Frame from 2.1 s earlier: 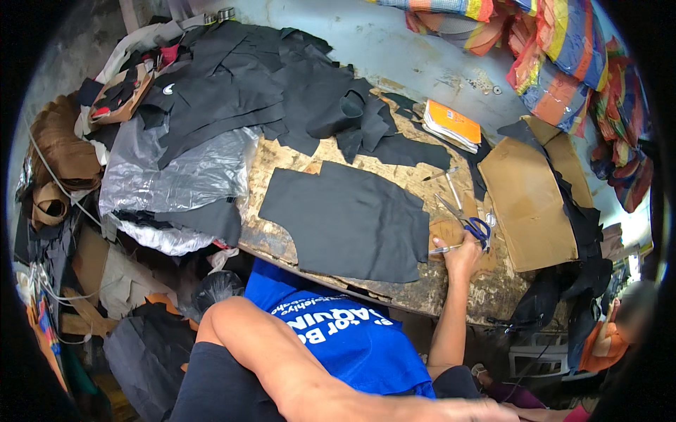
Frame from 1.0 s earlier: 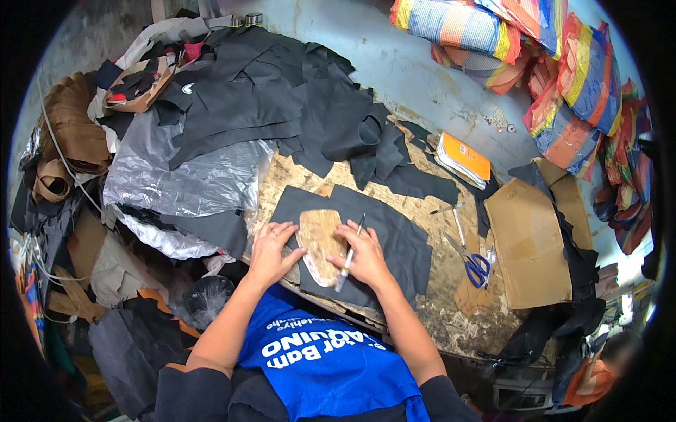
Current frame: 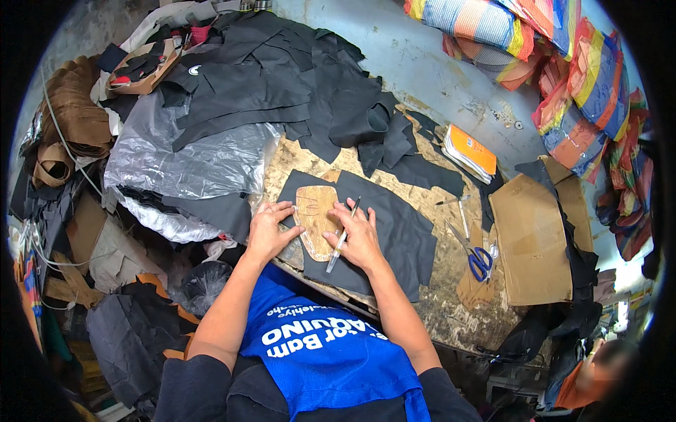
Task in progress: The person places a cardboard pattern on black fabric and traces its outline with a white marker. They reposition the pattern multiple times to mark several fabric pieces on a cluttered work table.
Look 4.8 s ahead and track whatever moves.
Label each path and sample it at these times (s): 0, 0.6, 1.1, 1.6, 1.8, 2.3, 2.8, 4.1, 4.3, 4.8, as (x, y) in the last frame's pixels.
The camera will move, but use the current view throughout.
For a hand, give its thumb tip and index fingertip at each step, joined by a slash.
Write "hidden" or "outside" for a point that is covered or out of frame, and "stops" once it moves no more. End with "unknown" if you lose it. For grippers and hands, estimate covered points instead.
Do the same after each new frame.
wide tapered cardboard pattern: (317, 220) (312, 215) (310, 210) (300, 219) (303, 218) (319, 216) (323, 222) (316, 228) (295, 236) (292, 232)
white marker pen: (352, 225) (365, 209) (319, 208) (306, 172) (316, 167) (345, 153) (373, 191) (394, 208) (371, 191) (366, 188)
left hand: (300, 231)/(293, 210) (368, 263)/(345, 227) (376, 272)/(356, 234) (348, 259)/(339, 233) (340, 249)/(331, 231) (323, 237)/(324, 215) (320, 236)/(326, 207) (297, 238)/(284, 195) (287, 254)/(268, 210) (287, 252)/(266, 211)

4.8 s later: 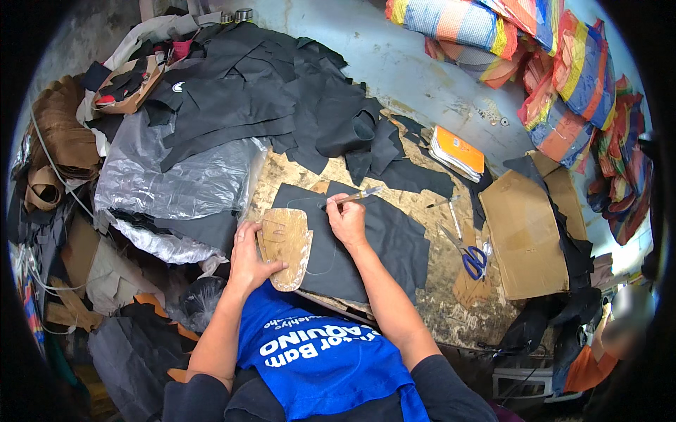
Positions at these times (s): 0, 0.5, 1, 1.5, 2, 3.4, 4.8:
black fabric panel: (343, 248) (343, 248) (349, 242) (346, 241) (331, 240) (339, 249) (316, 247)
wide tapered cardboard pattern: (285, 247) (276, 237) (443, 221) (456, 222) (456, 222) (457, 229) (347, 229)
white marker pen: (356, 196) (372, 241) (460, 226) (403, 248) (409, 239) (451, 264) (368, 295)
left hand: (282, 265)/(258, 226) (270, 242)/(256, 224) (286, 226)/(265, 210) (265, 227)/(262, 222) (251, 227)/(256, 217) (263, 229)/(252, 207) (348, 275)/(351, 257)
right hand: (329, 198)/(330, 202) (337, 217)/(336, 212) (447, 222)/(465, 217) (400, 240)/(415, 220) (407, 231)/(427, 222) (442, 245)/(453, 236) (358, 275)/(354, 266)

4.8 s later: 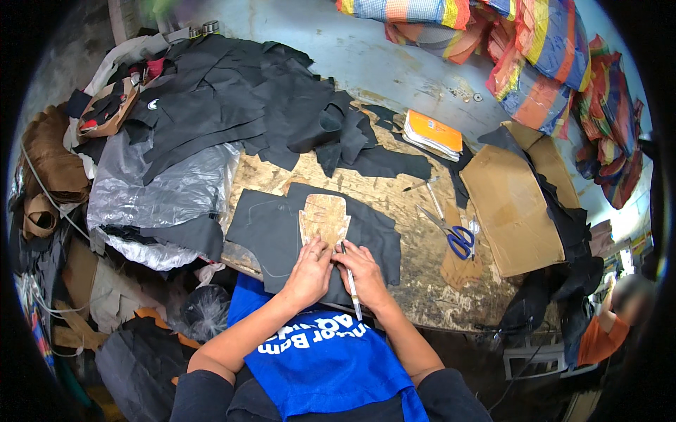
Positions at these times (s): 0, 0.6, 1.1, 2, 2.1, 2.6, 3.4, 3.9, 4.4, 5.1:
wide tapered cardboard pattern: (324, 222) (318, 220) (322, 220) (321, 216) (323, 215) (316, 234) (324, 216) (331, 226) (330, 227) (321, 227)
white marker pen: (352, 285) (348, 251) (350, 254) (357, 208) (336, 212) (315, 183) (329, 161) (364, 185) (382, 198) (367, 219)
left hand: (330, 267)/(331, 249) (328, 266)/(329, 248) (330, 265)/(331, 249) (342, 262)/(339, 243) (343, 267)/(342, 249) (338, 257)/(337, 243) (326, 242)/(331, 220) (328, 246)/(335, 213) (323, 247)/(336, 213) (318, 246)/(319, 210)
right hand: (340, 266)/(334, 257) (338, 237)/(333, 228) (339, 238)/(335, 228) (327, 225)/(324, 223) (317, 244)/(317, 242) (299, 213)/(305, 211) (311, 183)/(318, 183) (347, 195)/(352, 197) (356, 205)/(358, 211) (336, 227)/(335, 232)

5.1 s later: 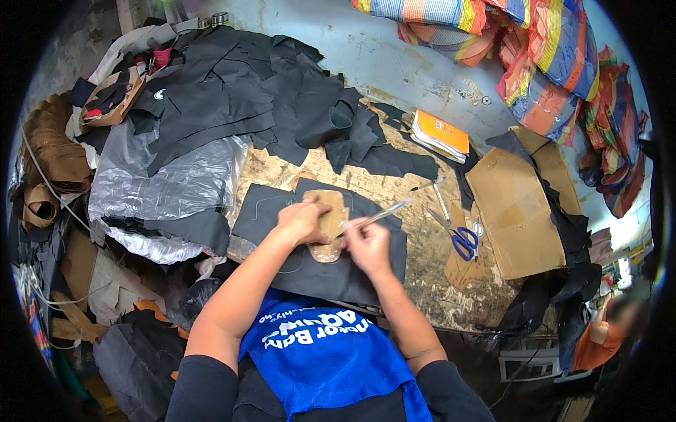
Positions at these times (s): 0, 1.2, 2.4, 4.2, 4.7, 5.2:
black fabric panel: (315, 266) (315, 266) (300, 225) (336, 236) (321, 259) (311, 258)
wide tapered cardboard pattern: (326, 224) (259, 229) (487, 291) stops
white marker pen: (375, 217) (389, 203) (398, 254) (501, 298) (472, 296) (452, 299)
left hand: (324, 243)/(326, 207) (251, 224)/(238, 205) (233, 208)/(232, 196) (174, 226)/(200, 206) (203, 209)/(241, 191) (187, 199)/(228, 184)
right hand: (344, 224)/(342, 229) (355, 200)/(351, 201) (392, 236)/(403, 230) (474, 258)/(497, 258) (444, 266)/(469, 265) (420, 263)/(442, 261)

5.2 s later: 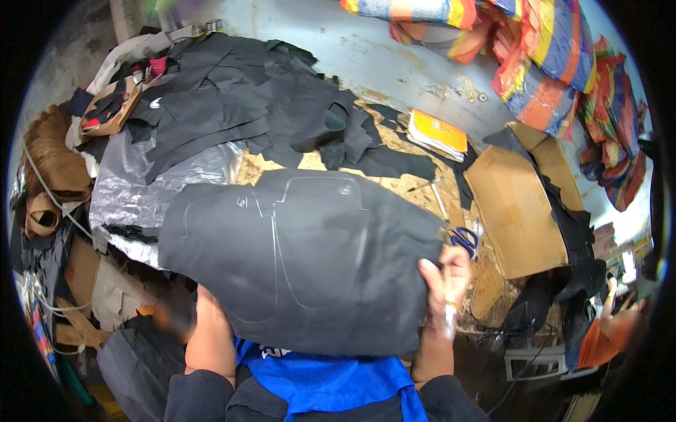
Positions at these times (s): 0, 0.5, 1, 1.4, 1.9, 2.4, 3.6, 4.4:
black fabric panel: (306, 262) (314, 251) (339, 247) (332, 250) (353, 245) (351, 240) (336, 238) (319, 231)
white marker pen: (449, 301) (374, 258) (440, 266) (382, 228) (285, 204) (295, 198) (404, 228) (412, 268)
blue-handled scissors: (461, 238) (461, 238) (461, 238) (461, 238) (461, 238) (461, 238) (437, 214) (406, 190)
small cardboard piece: hidden (299, 184) (299, 184) (299, 184) (282, 181) hidden hidden hidden
curved cardboard pattern: hidden (463, 266) (463, 266) (463, 266) (463, 266) (463, 266) (463, 266) (460, 239)
left hand: (183, 206)/(223, 190) (254, 234)/(253, 218) (272, 250)/(279, 249) (276, 252)/(281, 250) (280, 254)/(280, 251) (281, 253)/(284, 249) (274, 229)/(267, 218) (249, 214)/(243, 201)
right hand: (416, 265)/(438, 262) (378, 243)/(381, 242) (441, 231)/(441, 233) (368, 187)/(366, 183) (288, 187)/(278, 180) (310, 186)/(306, 180) (416, 218)/(430, 212) (427, 253)/(444, 247)

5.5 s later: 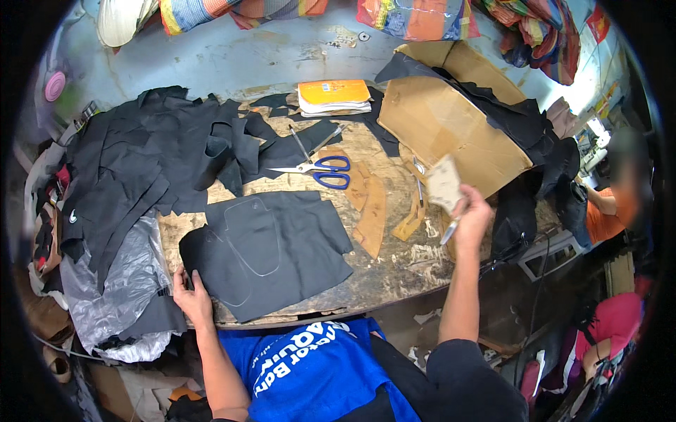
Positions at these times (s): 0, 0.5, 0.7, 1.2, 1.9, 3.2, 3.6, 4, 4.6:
black fabric panel: (268, 253) (259, 247) (262, 246) (242, 254) stops
white marker pen: (452, 228) (403, 258) (416, 275) (377, 293) (391, 242) (266, 262) (321, 242) (353, 245) (316, 280)
narrow slotted cardboard pattern: (410, 222) (407, 218) (411, 216) (297, 288) (286, 281) (262, 293) (277, 283) (284, 281) (274, 288)
pale angular cardboard pattern: (444, 183) (428, 193) stops
left hand: (194, 271)/(184, 265) (191, 267)/(179, 260) (193, 265)/(178, 256) (310, 339)/(305, 329) (331, 326)/(311, 288) (334, 329)/(312, 290) (332, 326)/(309, 285) (323, 310)/(307, 280) (308, 243)/(299, 280)
right hand: (458, 204)/(454, 190) (397, 236)/(406, 224) (412, 242)/(413, 234) (339, 268)/(336, 261) (354, 235)/(348, 227) (248, 281)/(254, 279) (299, 257)/(304, 256) (324, 256)/(328, 257) (282, 298)/(281, 292)

